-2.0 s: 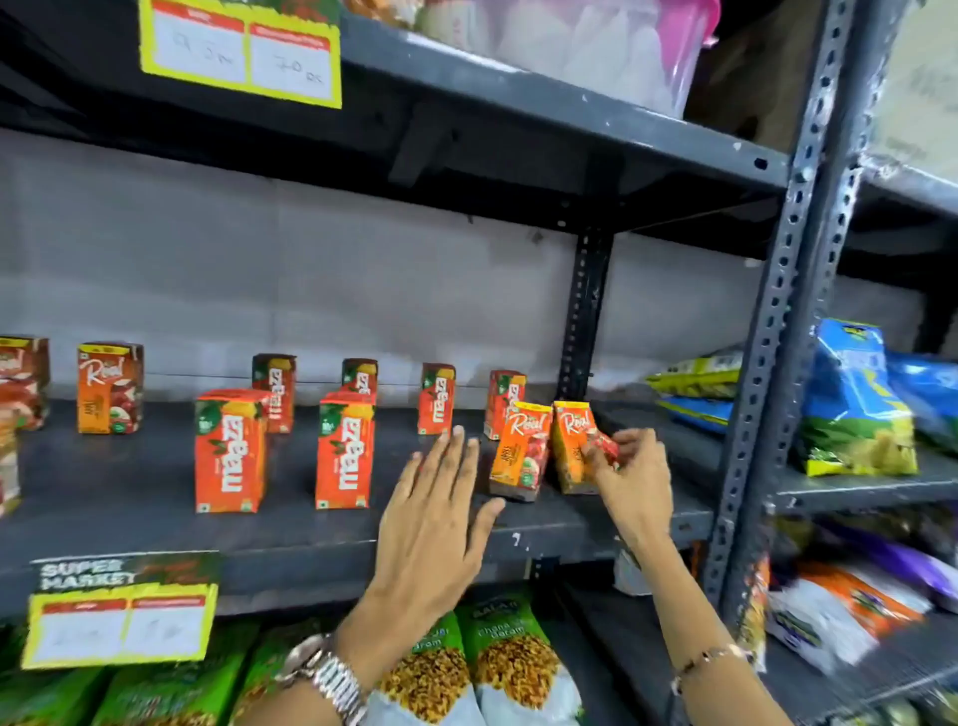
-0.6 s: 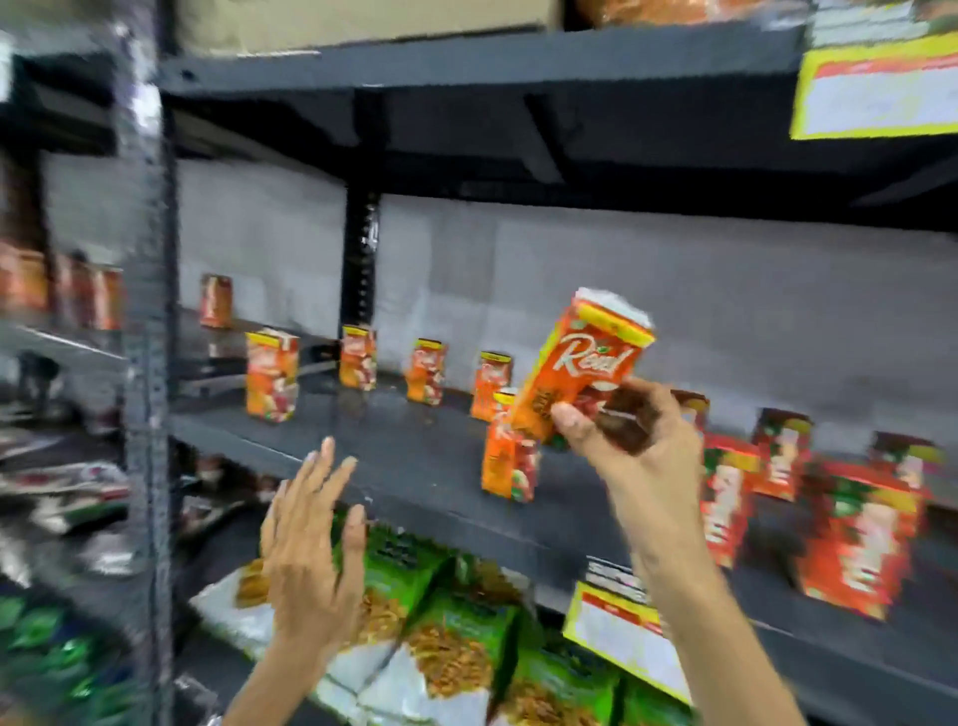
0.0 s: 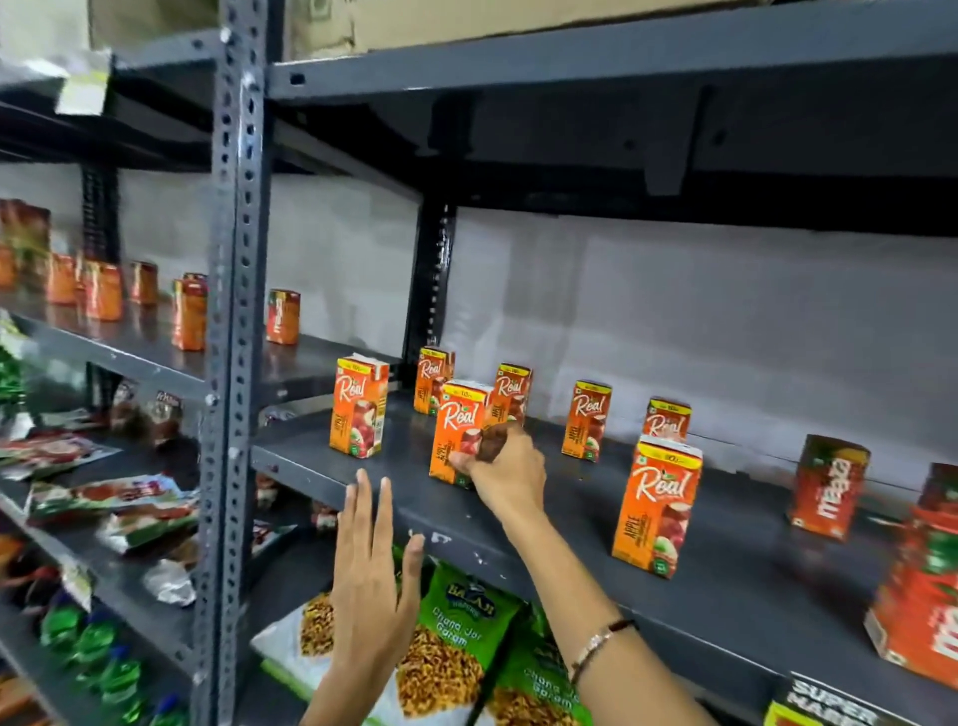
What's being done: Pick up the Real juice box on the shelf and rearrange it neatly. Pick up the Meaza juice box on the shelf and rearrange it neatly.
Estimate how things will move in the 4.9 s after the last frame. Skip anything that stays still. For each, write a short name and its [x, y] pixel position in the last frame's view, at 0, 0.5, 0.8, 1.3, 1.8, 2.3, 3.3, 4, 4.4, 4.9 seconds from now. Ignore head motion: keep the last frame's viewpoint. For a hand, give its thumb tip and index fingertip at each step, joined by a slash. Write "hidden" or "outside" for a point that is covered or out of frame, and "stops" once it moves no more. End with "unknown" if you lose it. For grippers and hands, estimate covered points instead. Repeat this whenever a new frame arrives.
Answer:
orange Real juice box: outside outside outside outside outside outside [532, 459] [920, 577] hidden hidden
left hand: [418, 531]/[386, 473] [558, 564]/[536, 497] outside outside outside [649, 607]/[628, 536] [486, 556]/[480, 512] outside outside outside
right hand: [451, 450]/[488, 432] [639, 413]/[662, 375] outside outside outside outside [542, 469]/[579, 428] outside outside outside

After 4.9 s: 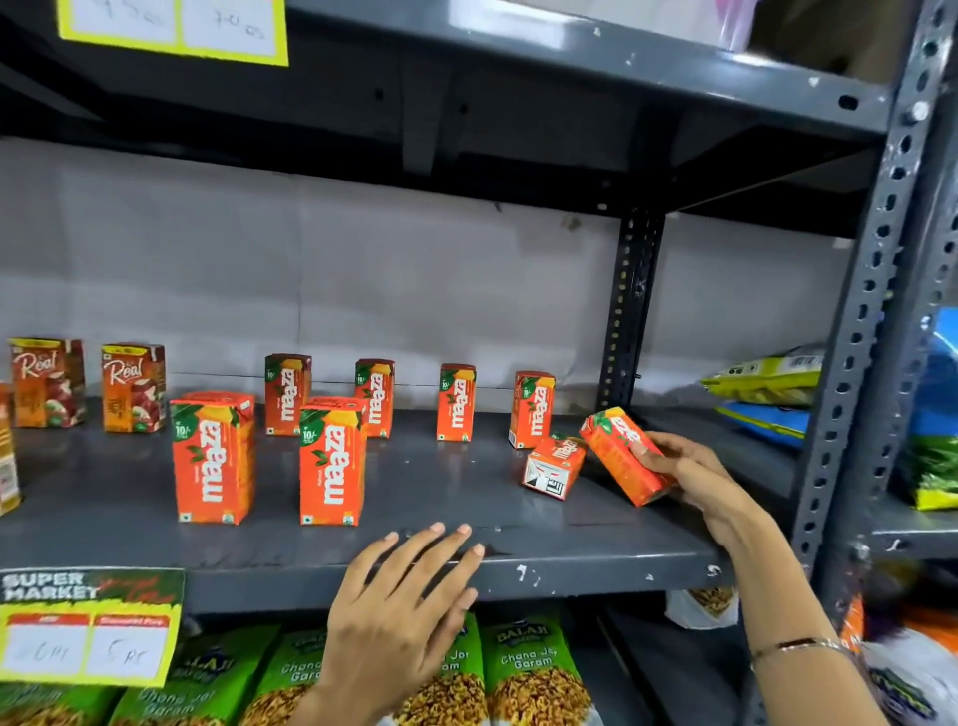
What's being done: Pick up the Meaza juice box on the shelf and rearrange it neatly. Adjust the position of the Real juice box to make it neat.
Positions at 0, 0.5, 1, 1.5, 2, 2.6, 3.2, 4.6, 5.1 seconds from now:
red Maaza juice box: [626, 457] [487, 444] [460, 469] [460, 469] [460, 469] [461, 466] [469, 467] hidden hidden
left hand: [467, 585]/[477, 542] [440, 594]/[453, 548] [398, 585]/[408, 539] [405, 587]/[415, 542] [400, 588]/[412, 541] [478, 505]/[428, 440] [487, 516]/[468, 448] outside outside
right hand: [631, 453]/[628, 435] [483, 462]/[508, 408] [527, 431]/[558, 396] [551, 452]/[574, 427] [552, 485]/[576, 402] [543, 524]/[562, 453] [556, 514]/[577, 451] outside outside

